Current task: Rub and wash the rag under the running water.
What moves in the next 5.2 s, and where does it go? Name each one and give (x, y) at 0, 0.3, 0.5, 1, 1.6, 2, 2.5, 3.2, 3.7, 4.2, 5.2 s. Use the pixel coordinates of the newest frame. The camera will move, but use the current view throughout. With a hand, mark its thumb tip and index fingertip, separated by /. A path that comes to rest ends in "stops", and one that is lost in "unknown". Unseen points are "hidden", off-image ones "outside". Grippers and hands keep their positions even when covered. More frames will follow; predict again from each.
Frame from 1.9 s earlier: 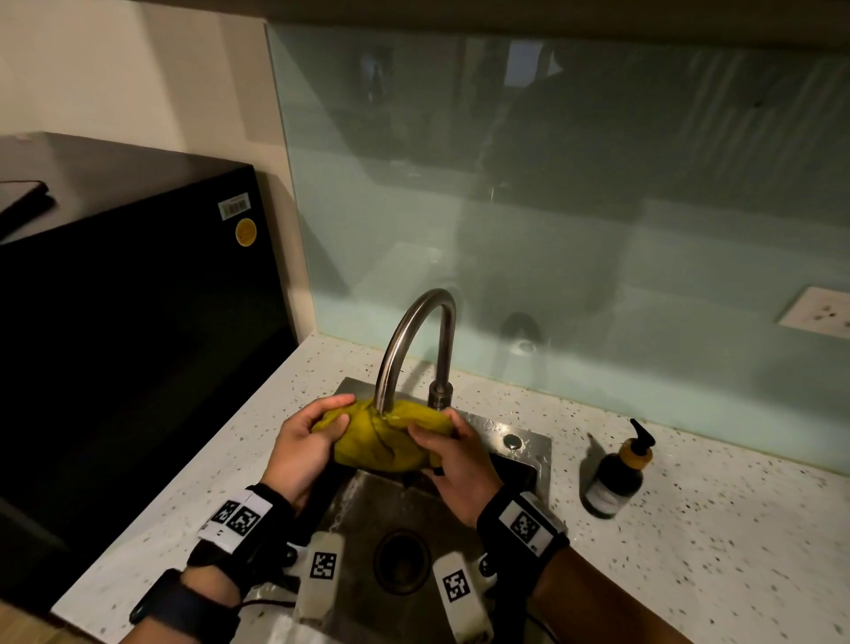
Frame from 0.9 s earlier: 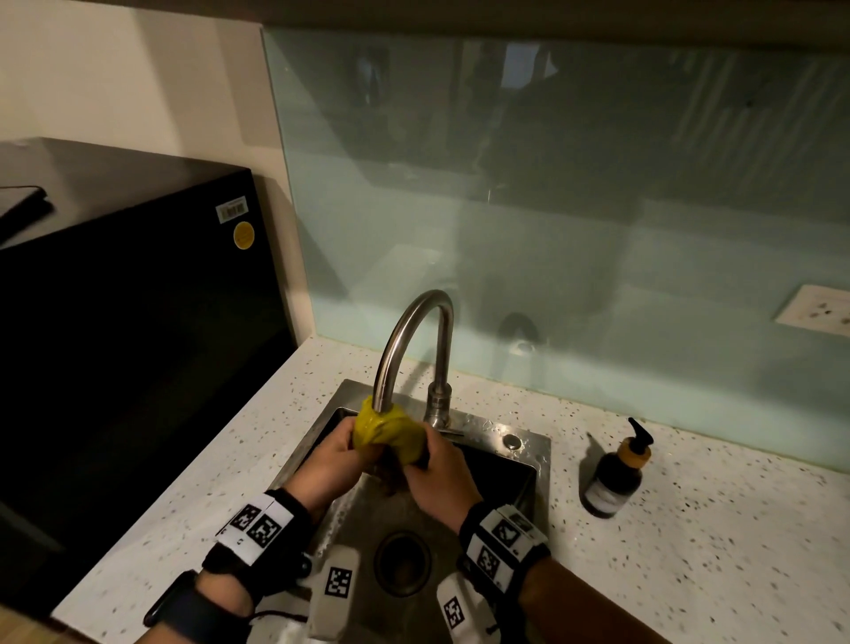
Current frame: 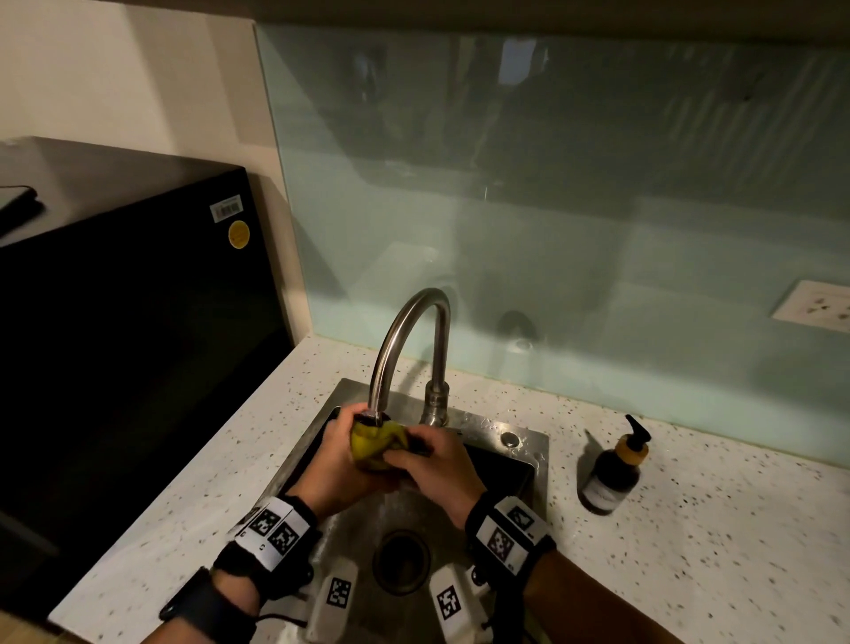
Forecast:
yellow rag with dark edging: (379, 442) (375, 443) (371, 445) (376, 456) (376, 448) (379, 453) (383, 444) (381, 447) (398, 438) (387, 450) (391, 444)
left hand: (403, 483)/(384, 420) (391, 476)/(389, 440) (386, 478)/(386, 447) (387, 506)/(381, 420) (386, 481)/(390, 464) (396, 503)/(377, 406) (385, 464)/(387, 441) (376, 462)/(373, 438) (395, 479)/(389, 418) (381, 463)/(380, 434) (395, 487)/(379, 419)
right hand: (381, 453)/(383, 438) (375, 459)/(392, 428) (367, 462)/(381, 430) (396, 445)/(398, 432) (362, 467)/(367, 432) (391, 441)/(396, 424) (364, 464)/(379, 426) (363, 469)/(383, 423) (385, 440)/(390, 428) (376, 468)/(385, 437) (393, 442)/(404, 438)

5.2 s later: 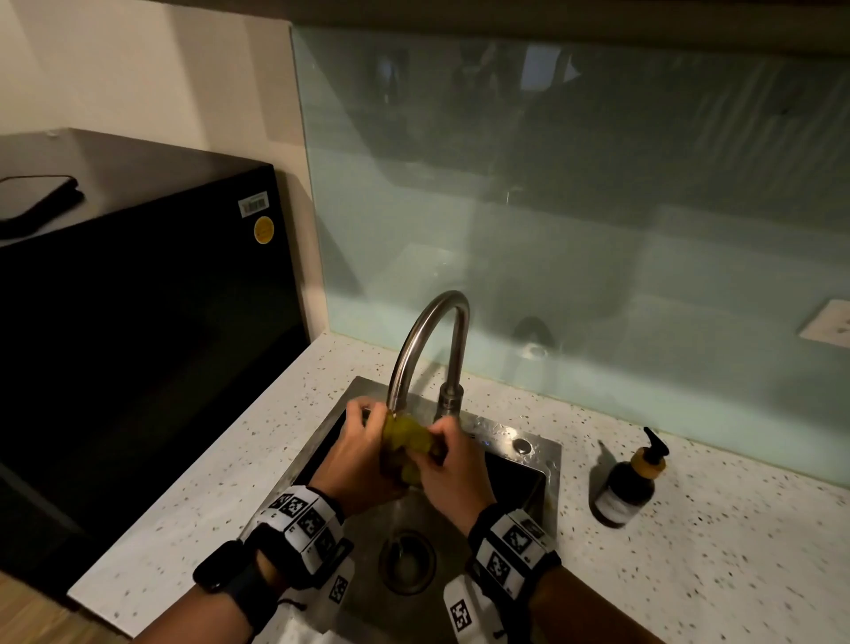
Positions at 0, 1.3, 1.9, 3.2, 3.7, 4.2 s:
left hand: (408, 487)/(395, 419) (393, 453)/(396, 430) (412, 482)/(404, 434) (400, 475)/(398, 433) (414, 465)/(405, 429) (409, 475)/(395, 414)
right hand: (408, 442)/(420, 438) (386, 467)/(397, 426) (400, 444)/(409, 439) (390, 446)/(405, 421) (404, 423)/(409, 412) (404, 438)/(402, 433)

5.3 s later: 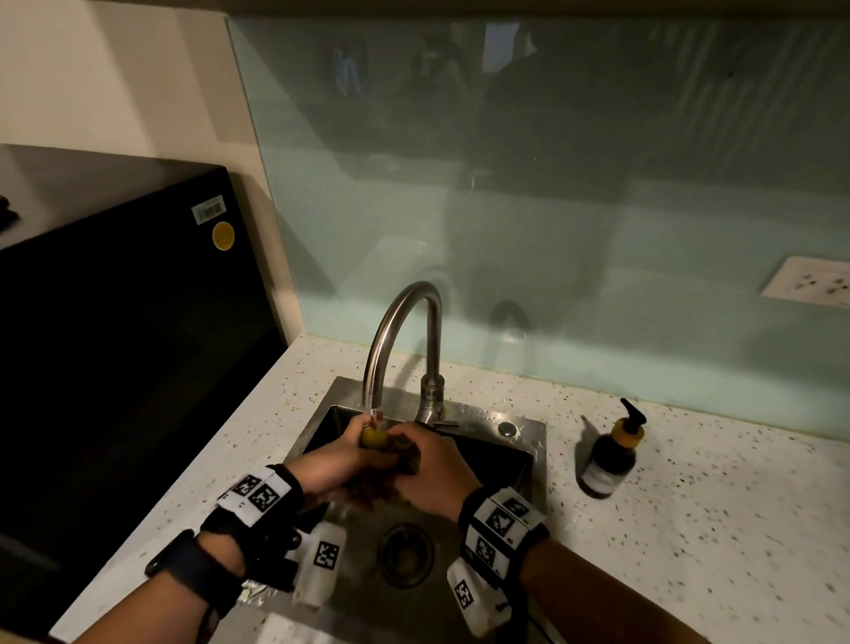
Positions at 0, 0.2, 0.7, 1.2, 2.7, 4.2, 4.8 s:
left hand: (398, 456)/(395, 428) (399, 434)/(390, 430) (403, 460)/(388, 439) (374, 436)/(370, 435) (385, 444)/(394, 427) (380, 444)/(384, 420) (388, 440)/(389, 424)
right hand: (387, 473)/(383, 431) (377, 468)/(383, 426) (373, 484)/(374, 469) (369, 475)/(380, 453) (358, 437)/(369, 414) (360, 477)/(379, 414) (380, 445)/(379, 424)

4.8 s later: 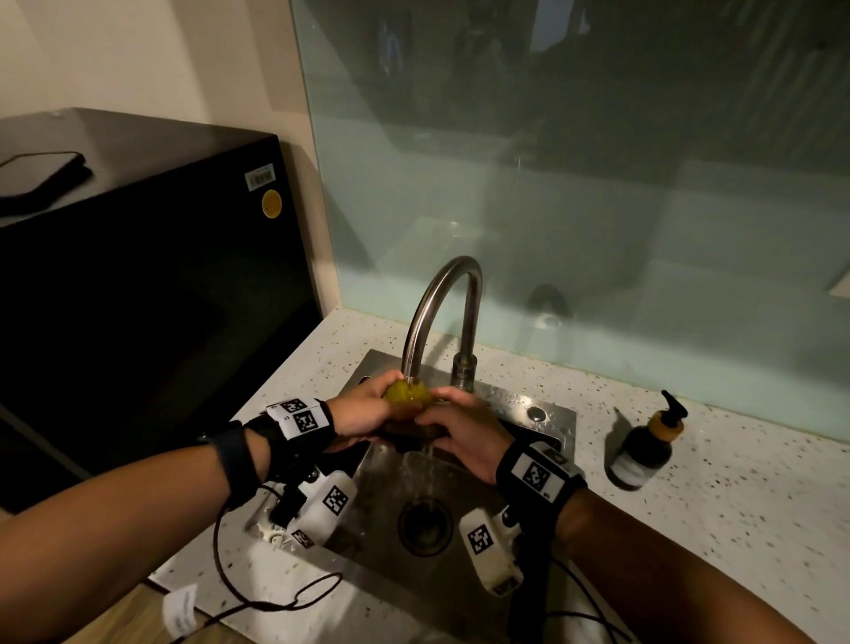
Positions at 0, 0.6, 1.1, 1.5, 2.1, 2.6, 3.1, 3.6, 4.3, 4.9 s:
left hand: (423, 409)/(424, 394) (424, 398)/(427, 403) (435, 406)/(420, 390) (427, 398)/(433, 404) (427, 381)/(430, 399) (420, 391)/(422, 399) (427, 391)/(425, 390) (428, 393)/(418, 382) (417, 380)/(410, 373) (420, 398)/(427, 403)
right hand: (414, 413)/(414, 394) (411, 428)/(414, 413) (418, 418)/(421, 404) (400, 439)/(414, 381) (406, 421)/(408, 391) (403, 433)/(408, 401) (406, 425)/(416, 386) (407, 420)/(414, 404) (419, 420)/(418, 401) (399, 430)/(408, 384)

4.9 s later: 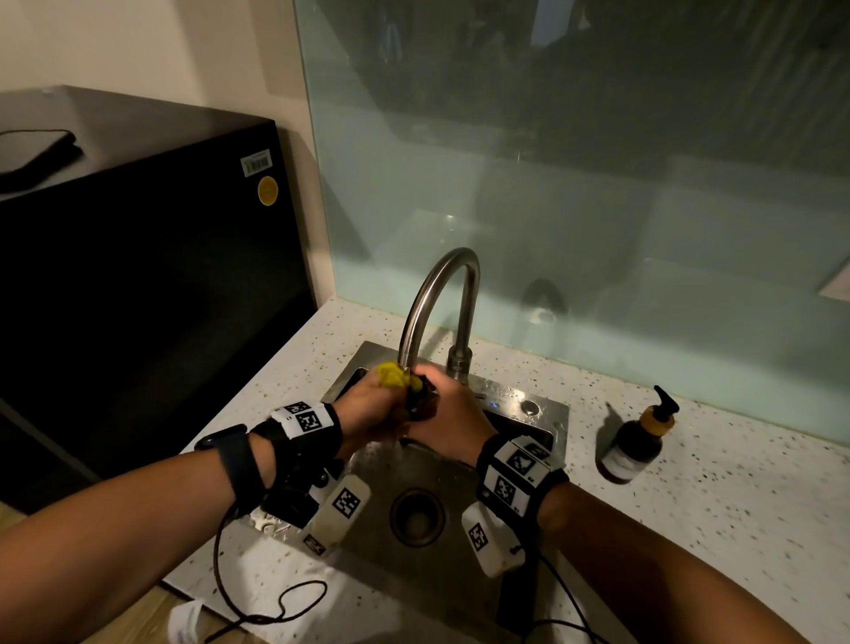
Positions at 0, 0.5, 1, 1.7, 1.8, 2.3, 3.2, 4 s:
yellow rag with dark edging: (402, 384) (399, 379) (402, 385) (411, 395) (410, 390) (417, 396) (406, 405) (412, 401)
left hand: (416, 389)/(423, 394) (416, 381)/(408, 365) (415, 399)/(414, 361) (431, 399)/(432, 387) (427, 395)/(429, 384) (425, 384)/(424, 374) (429, 402)/(431, 408) (412, 394)/(419, 397)
right hand: (395, 421)/(404, 374) (402, 412)/(413, 366) (417, 391)/(415, 386) (409, 406)/(411, 387) (402, 415)/(412, 376) (422, 393)/(419, 393) (402, 414)/(405, 386) (424, 401)/(422, 407)

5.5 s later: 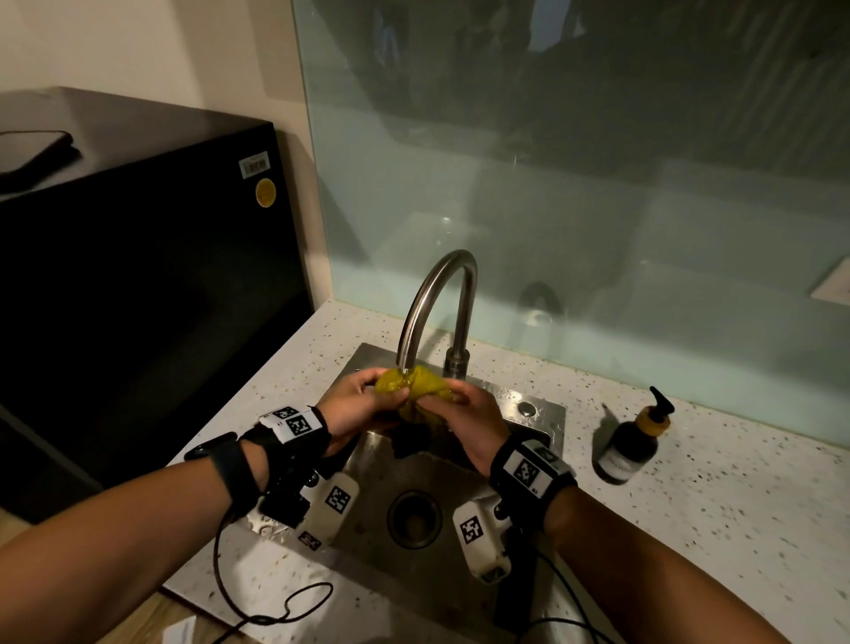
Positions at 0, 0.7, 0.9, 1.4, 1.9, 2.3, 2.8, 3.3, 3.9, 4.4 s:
left hand: (410, 395)/(408, 380) (423, 381)/(422, 393) (423, 379)/(426, 390) (438, 412)/(430, 406) (419, 400)/(421, 412) (434, 416)/(427, 395) (422, 403)/(431, 407) (426, 387)/(431, 386) (429, 405)/(432, 395) (427, 395)/(416, 371)
right hand: (414, 395)/(417, 389) (434, 383)/(432, 394) (412, 402)/(419, 384) (419, 422)/(426, 388) (385, 442)/(402, 395) (416, 418)/(413, 415) (415, 426)/(413, 401) (392, 427)/(412, 374) (410, 415)/(414, 385) (413, 412)/(412, 378)

